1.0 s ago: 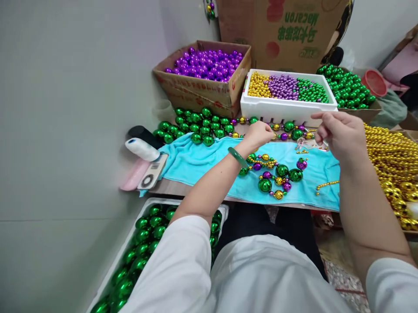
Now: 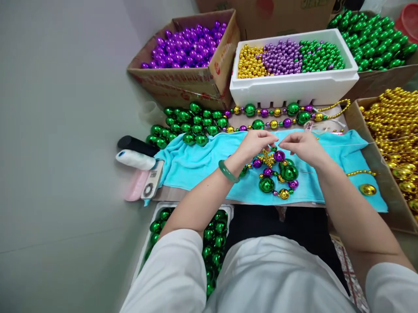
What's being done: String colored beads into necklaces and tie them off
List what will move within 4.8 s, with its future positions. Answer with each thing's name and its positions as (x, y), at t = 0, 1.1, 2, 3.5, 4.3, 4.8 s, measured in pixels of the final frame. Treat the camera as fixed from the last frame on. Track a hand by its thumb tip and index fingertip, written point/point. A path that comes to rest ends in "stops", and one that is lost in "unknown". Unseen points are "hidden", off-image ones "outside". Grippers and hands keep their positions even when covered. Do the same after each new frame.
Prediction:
green, purple and gold bead necklace: (274, 170) (275, 171) (276, 161) (275, 162) (278, 164) (280, 165)
small scissors with pale handles: (316, 129) (316, 129) (316, 129) (295, 186) (300, 166) (303, 163)
left hand: (278, 139)/(276, 143) (282, 141)/(281, 144) (270, 144)/(268, 146) (276, 144)/(271, 147) (282, 152)/(277, 155) (282, 153)/(276, 156)
right hand: (280, 146)/(281, 147) (286, 146)/(279, 144) (349, 169)/(344, 169) (296, 163)/(287, 167) (300, 145)/(291, 153) (308, 140)/(298, 148)

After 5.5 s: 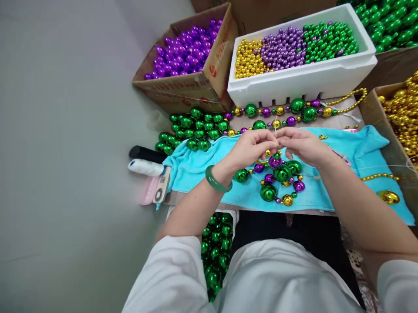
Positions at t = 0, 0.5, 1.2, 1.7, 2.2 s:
left hand: (279, 145)/(277, 149) (282, 144)/(284, 149) (280, 143)/(280, 145) (273, 143)/(271, 147) (273, 135)/(269, 142)
right hand: (275, 143)/(271, 141) (275, 156)/(276, 152) (275, 152)/(279, 150) (289, 134)/(296, 135) (287, 135)/(293, 137)

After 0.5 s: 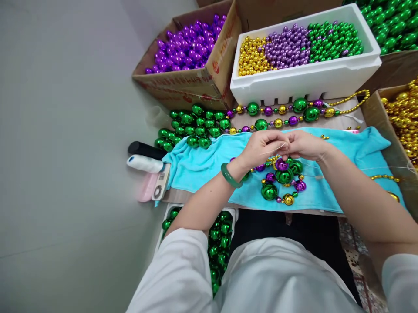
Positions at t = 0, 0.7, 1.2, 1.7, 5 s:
left hand: (286, 143)/(288, 148) (284, 142)/(283, 145) (276, 142)/(274, 146) (277, 134)/(273, 141) (282, 155)/(285, 156)
right hand: (278, 155)/(279, 152) (278, 151)/(282, 150) (293, 133)/(299, 135) (291, 134)/(297, 137) unknown

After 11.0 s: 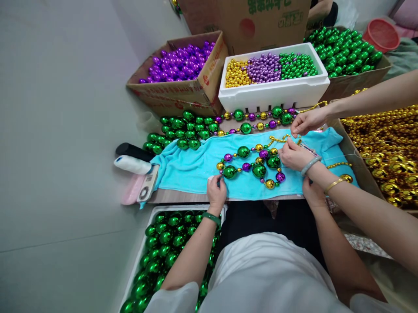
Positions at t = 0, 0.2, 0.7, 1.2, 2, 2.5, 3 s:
right hand: (285, 150)/(286, 151) (285, 150)/(286, 150) (285, 149)/(286, 150) (287, 145)/(286, 151) (278, 148)/(287, 150) (282, 148)/(287, 159) (297, 166)/(298, 162)

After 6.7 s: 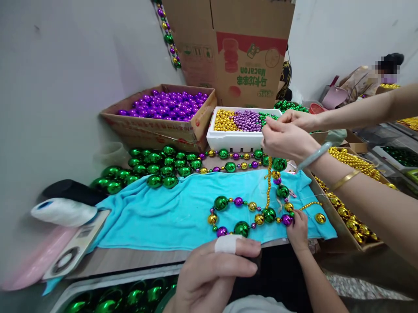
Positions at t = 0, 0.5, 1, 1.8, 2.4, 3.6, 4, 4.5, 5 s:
left hand: (233, 270)/(255, 273) (239, 256)/(261, 260) (244, 251)/(262, 252) (242, 252)/(256, 252) (243, 254)/(257, 255) (245, 249)/(259, 248) (250, 242)/(262, 242) (255, 238)/(267, 239) (255, 238)/(267, 240)
right hand: (292, 219)/(289, 212) (292, 218)/(288, 212) (290, 216)/(287, 213) (287, 215)/(285, 211) (287, 215)/(285, 211) (257, 186)/(267, 184) (259, 188)/(267, 190) (260, 187)/(264, 192) (260, 194)/(265, 197)

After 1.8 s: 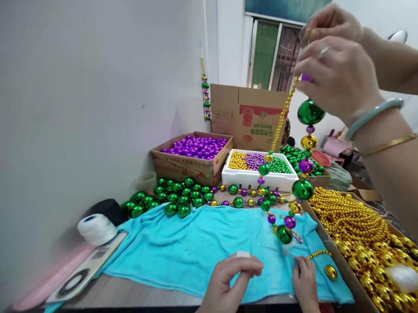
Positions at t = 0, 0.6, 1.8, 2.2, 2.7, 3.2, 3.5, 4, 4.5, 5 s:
left hand: (252, 269)/(263, 274) (253, 271)/(264, 277) (253, 278)/(265, 278) (257, 274)/(268, 274) (261, 271)/(273, 274) stops
right hand: (296, 263)/(293, 259) (296, 264)/(293, 259) (265, 220)/(274, 220) (266, 225)/(274, 228) (267, 223)/(271, 230) (267, 231)/(272, 236) (274, 226)/(272, 229) (270, 228)/(271, 233) (271, 229)/(267, 235) (264, 233)/(266, 240)

